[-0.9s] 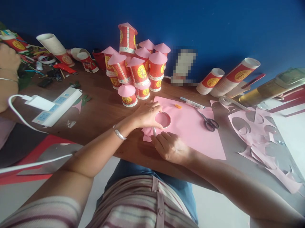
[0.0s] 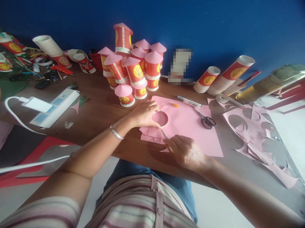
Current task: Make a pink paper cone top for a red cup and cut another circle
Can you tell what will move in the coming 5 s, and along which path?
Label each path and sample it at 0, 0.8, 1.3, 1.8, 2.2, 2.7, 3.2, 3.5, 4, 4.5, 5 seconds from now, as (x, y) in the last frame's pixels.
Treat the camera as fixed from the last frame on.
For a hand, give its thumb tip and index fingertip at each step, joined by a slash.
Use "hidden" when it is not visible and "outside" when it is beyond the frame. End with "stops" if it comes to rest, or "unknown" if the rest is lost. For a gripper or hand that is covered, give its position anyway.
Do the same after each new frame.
white marker with orange tip: (165, 134) (161, 115) (164, 105) (165, 107) (164, 109) (155, 105) (156, 102) (156, 100) (157, 101) (153, 101) (144, 106)
left hand: (159, 128)/(158, 113) (159, 127)/(158, 113) (158, 126)/(158, 113) (157, 126)/(158, 113) (157, 108)/(165, 105) (151, 101)/(152, 104) unknown
right hand: (168, 144)/(166, 144) (165, 128)/(157, 120) (164, 122)/(159, 112) (160, 123)/(159, 111) (162, 122)/(158, 113) (162, 122)/(160, 107) (161, 122)/(159, 113) stops

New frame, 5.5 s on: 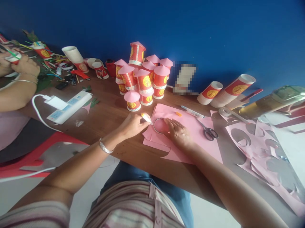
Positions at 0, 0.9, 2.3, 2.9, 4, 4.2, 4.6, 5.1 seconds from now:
thin tape ring: (161, 126) (162, 126) (168, 131) stops
white marker with orange tip: (147, 118) (147, 104) (175, 102) (174, 104) (177, 101) (176, 103) (177, 111) (177, 111)
orange marker cap: (178, 114) (178, 114) hidden (188, 112) (186, 111) (186, 112) (185, 115) (185, 115)
left hand: (151, 122)/(149, 124) (152, 107)/(150, 107) (181, 104)/(175, 104) (179, 107)/(174, 106) (185, 110)/(175, 115) (182, 110)/(171, 115) (172, 105)/(171, 101) (171, 108)/(174, 110)
right hand: (163, 130)/(163, 119) (164, 130)/(163, 119) (182, 116)/(178, 111) (188, 112)/(189, 110) (184, 110)/(180, 111) (185, 112)/(182, 111) (184, 112)/(182, 113) (181, 114)/(182, 115)

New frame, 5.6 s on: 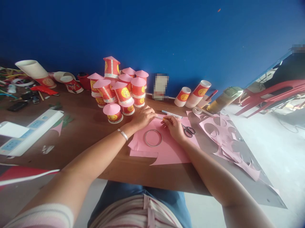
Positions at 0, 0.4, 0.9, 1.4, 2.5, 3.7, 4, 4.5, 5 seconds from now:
thin tape ring: (153, 138) (153, 138) (153, 138) (154, 138) (115, 139) stops
white marker with orange tip: (159, 117) (160, 118) (162, 115) (177, 124) stops
orange marker cap: (166, 120) (167, 121) (171, 118) (175, 120) stops
black-handled scissors: (188, 130) (188, 130) (188, 130) (188, 130) (185, 129) (188, 132) (191, 132) (201, 133) (182, 143)
pink paper sheet with curved cutout: (167, 140) (167, 140) (167, 140) (167, 140) (167, 140) (170, 140) (172, 141) (179, 141) (184, 137)
left hand: (156, 116)/(157, 118) (160, 120)/(160, 118) (160, 128)/(162, 123) (150, 149)/(159, 129) (114, 142)/(119, 135) (135, 143)/(140, 140) (138, 140)/(143, 139) (156, 141)/(157, 136) (166, 144)/(167, 132)
right hand: (163, 118)/(163, 120) (163, 120)/(162, 121) (170, 119)/(168, 116) (171, 138)/(169, 137) (188, 133)/(186, 132) (193, 133)/(189, 131) (195, 134)/(192, 130) (201, 140)/(198, 132) (179, 151)/(180, 134)

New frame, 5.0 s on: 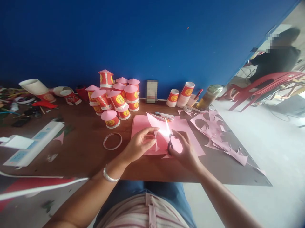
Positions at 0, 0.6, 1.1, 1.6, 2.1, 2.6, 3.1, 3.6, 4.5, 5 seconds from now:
black-handled scissors: (170, 137) (169, 139) (182, 142) (181, 141) (172, 151) (163, 166) (160, 148) stops
pink paper sheet with curved cutout: (173, 132) (175, 130) (183, 134) (183, 133) (179, 136) (174, 133) (170, 130) stops
left hand: (157, 139)/(159, 130) (166, 143)/(163, 143) (152, 181)/(153, 178) (78, 149)/(78, 168) (164, 135)/(164, 134) unknown
right hand: (172, 146)/(171, 131) (168, 139)/(165, 132) (183, 143)/(179, 136) (183, 143)/(179, 136) (176, 156)/(171, 146) (158, 177)/(157, 164) (157, 154)/(151, 148) (156, 150)/(150, 151) (156, 150)/(151, 156) (156, 150)/(152, 157)

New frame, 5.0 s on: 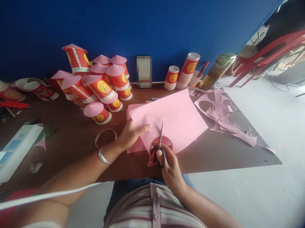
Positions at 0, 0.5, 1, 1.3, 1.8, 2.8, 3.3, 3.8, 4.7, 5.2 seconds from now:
black-handled scissors: (159, 146) (159, 146) (160, 146) (159, 146) (157, 144) (156, 142) (157, 141) (157, 141) (159, 137) (159, 137)
pink paper sheet with curved cutout: (171, 120) (171, 121) (171, 122) (171, 123) (170, 125) (168, 126) (168, 125) (167, 123) (170, 126) (170, 128)
left hand: (153, 123)/(153, 118) (153, 124)/(153, 119) (152, 123)/(153, 119) (152, 123)/(153, 118) (148, 119)/(150, 115) (146, 117)/(148, 111) (147, 117)/(148, 111) (147, 117)/(149, 111) (151, 121)/(152, 119) (150, 121)/(154, 117)
right hand: (157, 147)/(154, 153) (158, 148)/(153, 152) (158, 148)/(153, 154) (158, 148)/(152, 151) (156, 146)/(151, 149) (155, 143)/(152, 153) (155, 143)/(152, 151) (156, 143)/(151, 149) (157, 137)/(151, 142) (159, 138)/(155, 149)

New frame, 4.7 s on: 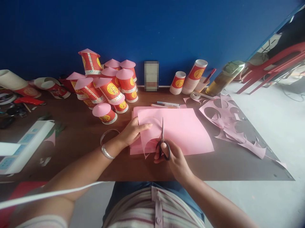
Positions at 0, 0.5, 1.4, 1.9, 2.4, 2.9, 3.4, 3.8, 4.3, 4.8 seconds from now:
pink paper sheet with curved cutout: (174, 131) (175, 132) (175, 133) (175, 132) (174, 136) (174, 136) (174, 136) (176, 136) (176, 137) (174, 139)
left hand: (156, 125)/(157, 122) (155, 125)/(159, 120) (154, 124)/(156, 119) (153, 124)/(155, 120) (153, 123)/(155, 120) (152, 122)/(154, 118) stops
right hand: (161, 141)/(155, 145) (163, 142)/(158, 153) (163, 143)/(158, 150) (164, 143)/(157, 147) (164, 144)/(161, 156) (164, 143)/(161, 155) (163, 144)/(162, 156) (165, 144)/(159, 149) (165, 143)/(159, 149) (167, 141)/(163, 150)

